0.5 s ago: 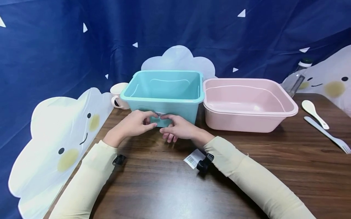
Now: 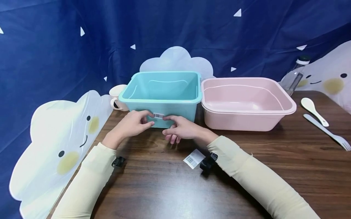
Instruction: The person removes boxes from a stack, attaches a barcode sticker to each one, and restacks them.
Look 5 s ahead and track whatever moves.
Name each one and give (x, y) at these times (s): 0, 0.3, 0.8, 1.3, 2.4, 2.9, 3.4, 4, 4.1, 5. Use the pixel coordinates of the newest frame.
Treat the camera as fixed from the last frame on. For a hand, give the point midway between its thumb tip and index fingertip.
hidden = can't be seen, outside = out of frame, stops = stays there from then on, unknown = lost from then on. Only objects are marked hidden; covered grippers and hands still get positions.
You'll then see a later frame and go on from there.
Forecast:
barcode sticker: (191, 162) (191, 162) (191, 162) (192, 161) (197, 162) (201, 161) stops
left hand: (158, 122) (160, 130) (185, 148) (193, 153) (196, 160) (196, 158) stops
right hand: (167, 126) (185, 140) (204, 155) (207, 153) (208, 152) (208, 151) (208, 160) stops

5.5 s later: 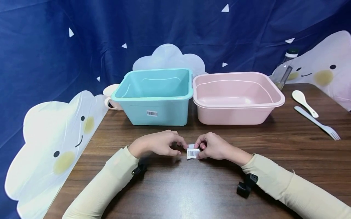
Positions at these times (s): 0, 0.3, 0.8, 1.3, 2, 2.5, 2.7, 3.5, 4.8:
barcode sticker: (192, 154) (192, 154) (192, 154) (191, 156) (191, 157) (189, 157) (191, 157) (198, 145) (233, 121)
left hand: (187, 151) (187, 151) (187, 150) (187, 150) (186, 150) (185, 149) (185, 149) (185, 147) (221, 140)
right hand: (201, 154) (201, 154) (201, 154) (200, 158) (199, 159) (198, 158) (199, 157) (207, 145) (241, 126)

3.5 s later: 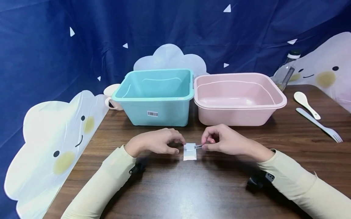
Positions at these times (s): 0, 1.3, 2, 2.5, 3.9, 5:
barcode sticker: (199, 147) (235, 122) (233, 120) stops
left hand: (185, 148) (222, 141) (227, 140) (228, 140) (229, 138) (230, 138)
right hand: (207, 146) (242, 128) (241, 126) (241, 126) (242, 124) (238, 129)

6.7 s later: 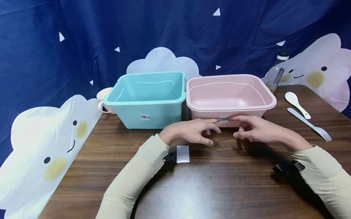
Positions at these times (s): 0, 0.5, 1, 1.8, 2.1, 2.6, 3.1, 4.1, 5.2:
left hand: (220, 138) (218, 137) (216, 135) (212, 125) (216, 114) (216, 89) (209, 81) (208, 88) (211, 90)
right hand: (234, 128) (238, 128) (239, 131) (241, 129) (246, 119) (260, 88) (275, 76) (272, 82) (275, 82)

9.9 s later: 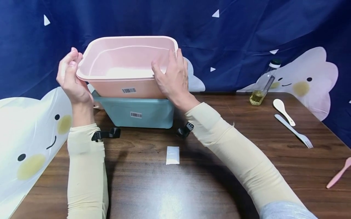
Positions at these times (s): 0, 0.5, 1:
pink plastic tub: (129, 67) (129, 69) (131, 74)
left hand: (80, 57) (82, 57) (88, 60)
right hand: (166, 55) (167, 61) (168, 67)

